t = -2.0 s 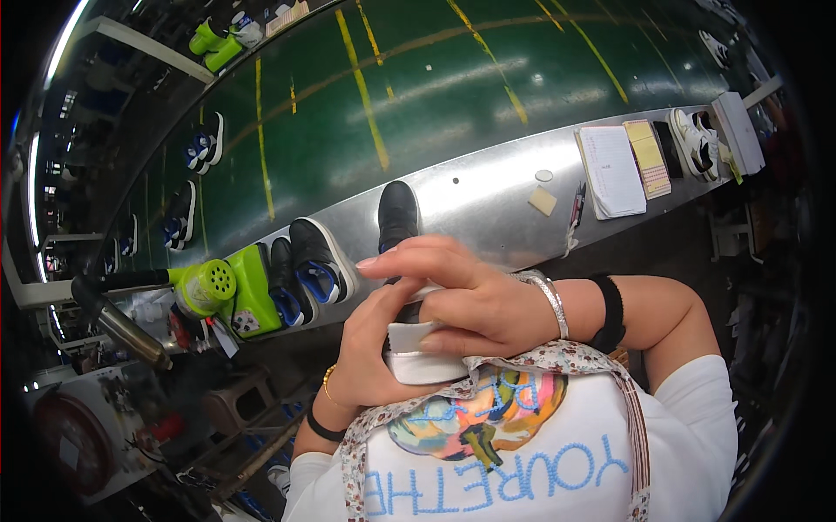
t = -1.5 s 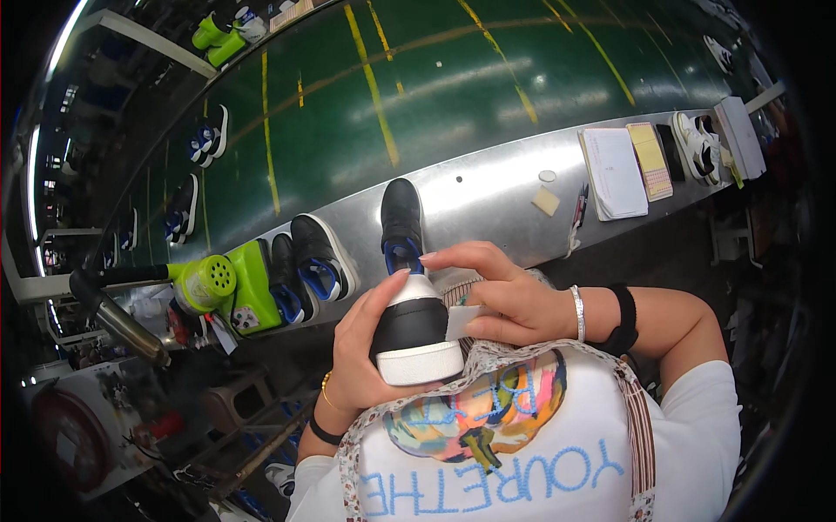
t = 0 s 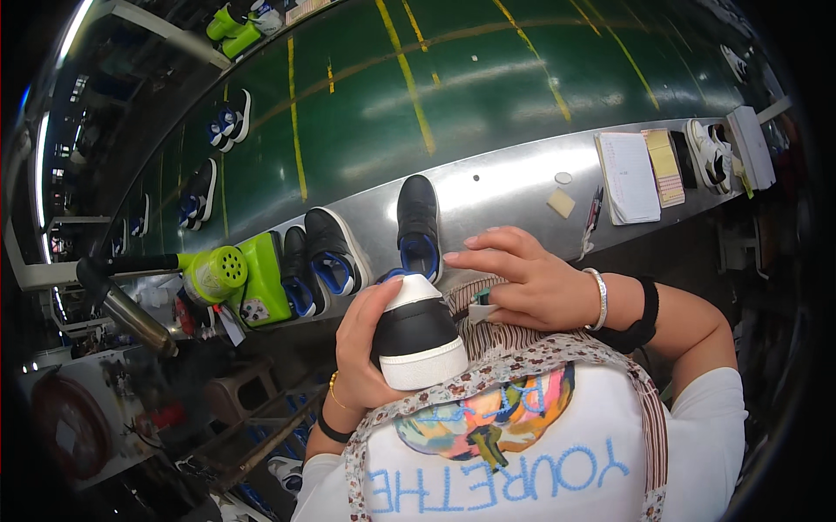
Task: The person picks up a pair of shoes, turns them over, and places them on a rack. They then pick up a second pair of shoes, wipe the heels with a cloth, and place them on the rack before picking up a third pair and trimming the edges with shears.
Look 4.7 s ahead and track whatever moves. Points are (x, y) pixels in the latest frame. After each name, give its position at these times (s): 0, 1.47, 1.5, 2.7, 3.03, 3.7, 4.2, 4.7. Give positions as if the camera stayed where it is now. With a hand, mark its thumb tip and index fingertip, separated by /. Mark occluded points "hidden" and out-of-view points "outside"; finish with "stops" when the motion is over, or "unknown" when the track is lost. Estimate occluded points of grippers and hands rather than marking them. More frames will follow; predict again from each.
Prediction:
black sneaker with white sole and blue lining: (417, 331) (465, 234) (466, 230) (441, 182) (475, 156) (438, 170) (414, 178) (397, 187)
small black thread snips: (593, 218) (593, 218) (593, 218) (586, 190) (607, 149) (519, 184) (503, 190) (489, 198)
small white wiping pad: (481, 312) (510, 227) stops
left hand: (448, 370)/(398, 286) (453, 254)/(455, 234) (447, 252)/(450, 232) (404, 201)/(417, 187) (474, 200)/(470, 156) (459, 222)/(456, 182) (450, 235)/(445, 195) (440, 246)/(432, 211)
right hand: (493, 316)/(510, 295) (504, 254)/(484, 196) (512, 234)/(499, 185) (582, 200)/(586, 195) (601, 183)/(600, 138) (534, 219)/(526, 177) (527, 222)/(515, 181) (517, 224)/(499, 188)

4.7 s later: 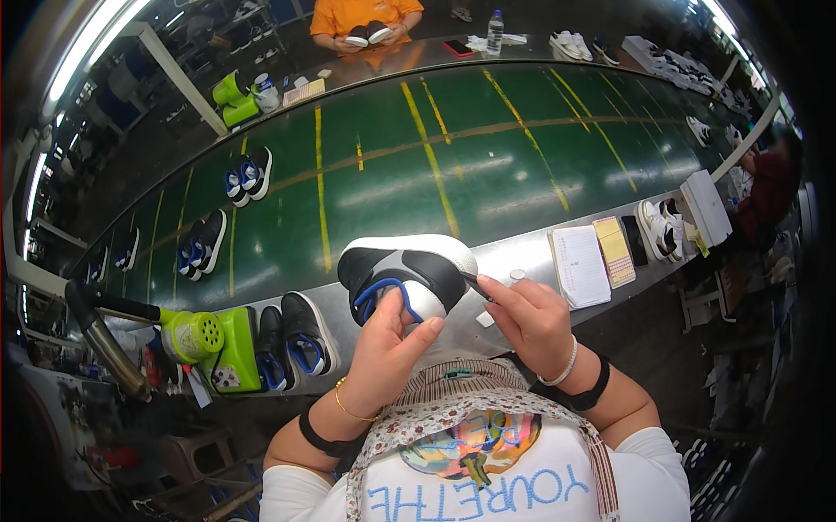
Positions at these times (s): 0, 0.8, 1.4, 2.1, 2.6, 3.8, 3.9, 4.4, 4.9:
black sneaker with white sole and blue lining: (408, 275) (411, 282) (394, 285) (378, 286) (371, 294) (412, 305) stops
black sneaker with white sole and blue lining: hidden hidden hidden hidden hidden (358, 323) (359, 323) (377, 319) (376, 319)
small black thread snips: (478, 286) (470, 291) (453, 297) (437, 299) (422, 295) (485, 301) stops
left hand: (440, 321)/(432, 296) (422, 315)/(421, 287) (408, 324)/(408, 299) (396, 330)/(394, 307) (394, 337)/(390, 310) (339, 345)/(326, 326) (351, 347)/(339, 326) (371, 349)/(360, 331) (367, 347)/(359, 333)
right hand: (495, 306)/(484, 279) (480, 309)/(476, 279) (471, 316)/(460, 287) (459, 317)/(444, 291) (443, 312)/(429, 288) (430, 332)/(442, 310) (421, 335)/(435, 307) (452, 318)/(453, 312) (419, 336)/(432, 308)

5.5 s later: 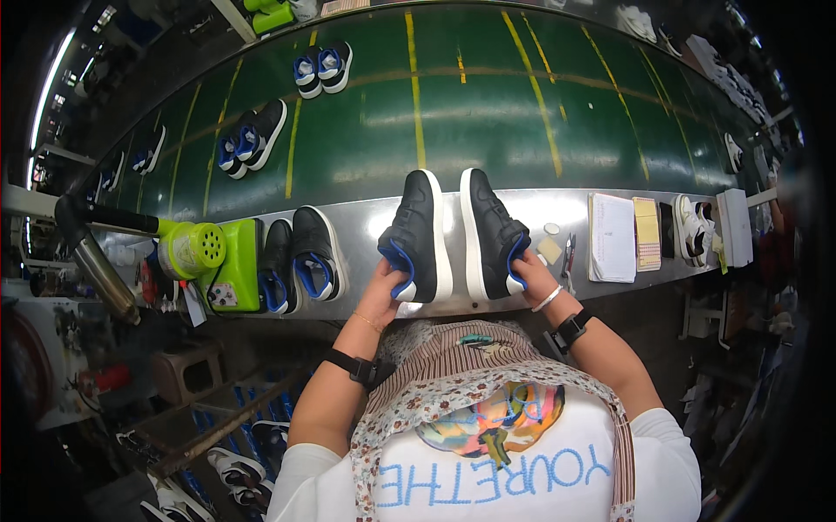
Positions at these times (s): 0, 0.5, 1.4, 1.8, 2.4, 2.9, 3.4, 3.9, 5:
black sneaker with white sole and blue lining: (492, 235) (494, 218) (486, 197) (476, 244) (469, 250) (460, 251) (493, 226) (473, 237) (455, 235)
black sneaker with white sole and blue lining: (418, 238) (422, 217) (404, 209) (403, 252) (383, 263) (391, 262) (359, 244) (355, 247) (340, 244)
left hand: (407, 276)/(406, 251) (410, 264)/(418, 235) (377, 242)/(381, 195) (386, 244)/(387, 210) (393, 262)/(368, 210) (355, 266)/(403, 259) (321, 228)/(359, 223) (323, 226)/(355, 211) (310, 218)/(340, 207)
right hand: (508, 262)/(500, 248) (509, 252)/(494, 236) (509, 282)/(528, 189) (508, 229)/(482, 216) (495, 262)/(481, 209) (494, 248)/(464, 228) (522, 202)/(500, 185) (497, 210)/(479, 187) (480, 210)/(461, 186)

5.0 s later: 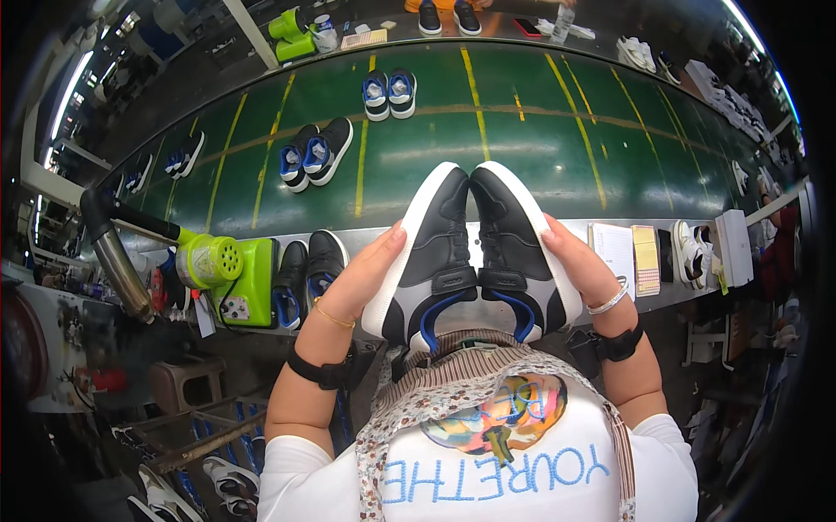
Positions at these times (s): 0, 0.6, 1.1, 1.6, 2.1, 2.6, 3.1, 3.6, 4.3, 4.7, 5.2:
black sneaker with white sole and blue lining: (521, 252) (502, 237) (491, 240) (480, 240) (480, 236) (455, 252) (453, 246) (451, 255) (531, 256) stops
black sneaker with white sole and blue lining: (422, 257) (425, 235) (430, 238) (422, 239) (429, 236) (428, 257) (433, 259) (423, 270) (491, 254) (489, 245) (489, 245)
black sneaker with white sole and blue lining: (299, 158) (299, 158) (299, 158) (299, 158) (299, 158) (299, 158) (299, 158) (300, 144) (338, 186) (374, 260) (356, 243)
black sneaker with white sole and blue lining: (329, 150) (329, 150) (329, 150) (329, 150) (329, 150) (329, 150) (329, 150) (330, 145) (379, 202) (423, 268) (435, 246)
left hand: (402, 230)/(417, 225) (405, 229)/(426, 218) (398, 234)/(430, 224) (403, 234)/(422, 221) (403, 230)/(424, 223) (406, 270)/(407, 259) (386, 270)/(392, 265) (333, 191)/(325, 165) (371, 248)/(359, 230) (380, 294)/(376, 272) (346, 272)/(356, 245)
right hand: (545, 231)/(524, 213) (519, 229)/(493, 221) (512, 230)/(479, 219) (497, 226)/(473, 220) (500, 224)/(469, 216) (479, 260)/(476, 261) (437, 318)/(432, 293) (422, 312)/(429, 296) (493, 298)/(499, 279) (418, 297)/(446, 261) (454, 265)/(456, 246)

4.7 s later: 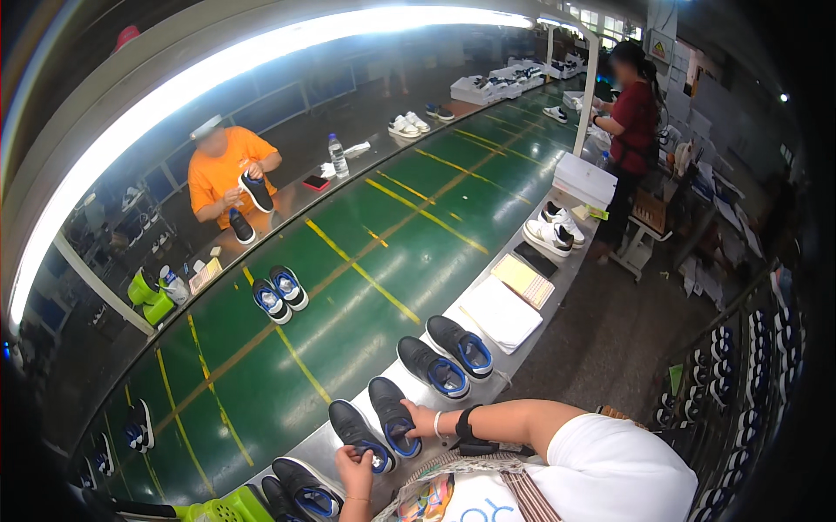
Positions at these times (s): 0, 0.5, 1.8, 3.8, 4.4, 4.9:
black sneaker with white sole and blue lining: (359, 435) (339, 432) (277, 441) (232, 482) (220, 506) (213, 508)
black sneaker with white sole and blue lining: (395, 415) (391, 394) (347, 398) (313, 431) (365, 464) (365, 464)
left hand: (381, 455)/(363, 444) (344, 459)/(334, 436) (324, 444)/(332, 424) (265, 464)/(286, 444) (251, 492)/(259, 469) (257, 489)/(256, 465)
right hand: (408, 437)/(404, 399) (412, 396)/(402, 383) (384, 394)/(362, 388) (347, 405)/(320, 424) (292, 434)/(299, 415) (271, 482)/(259, 435)

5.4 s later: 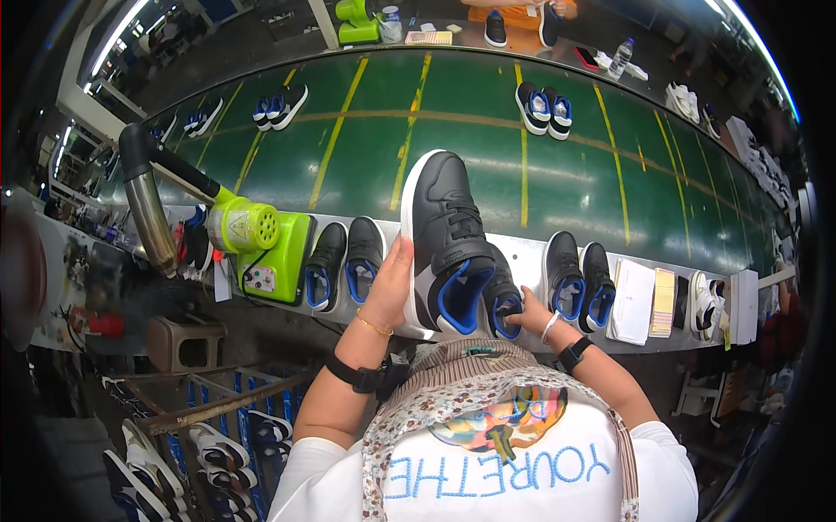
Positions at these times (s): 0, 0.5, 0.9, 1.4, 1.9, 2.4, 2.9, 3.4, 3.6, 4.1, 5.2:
black sneaker with white sole and blue lining: (597, 286) (597, 286) (597, 286) (597, 286) (577, 281) (642, 277) (670, 297) stops
black sneaker with white sole and blue lining: (563, 274) (563, 274) (563, 274) (563, 274) (563, 276) (627, 268) (650, 279) stops
black sneaker with white sole and blue lining: (447, 243) (441, 229) (461, 237) (499, 283) (501, 296) (504, 297) (496, 285) (507, 230) (521, 235) (534, 246) (535, 251)
small black thread snips: hidden hidden hidden hidden hidden (588, 317) (589, 304) (623, 267) (650, 263) (642, 281) (639, 270)
left hand: (404, 236)/(432, 228) (402, 234)/(414, 209) (434, 227)/(443, 203) (470, 258)/(494, 264) (484, 268)/(503, 276) (487, 266)/(506, 277) (472, 259)/(493, 264) (488, 257)/(495, 230) (506, 268)/(507, 235) (524, 281)/(526, 239) (524, 282)/(523, 247)
right hand: (505, 321)/(522, 285) (512, 311)/(520, 280) (514, 294)/(518, 266) (522, 303)/(533, 296) (546, 330)/(557, 307) (607, 311)/(620, 303) (572, 318)/(587, 311) (610, 282)/(611, 275) (626, 282)/(636, 258) (615, 302)/(628, 273) (619, 284)/(629, 263)

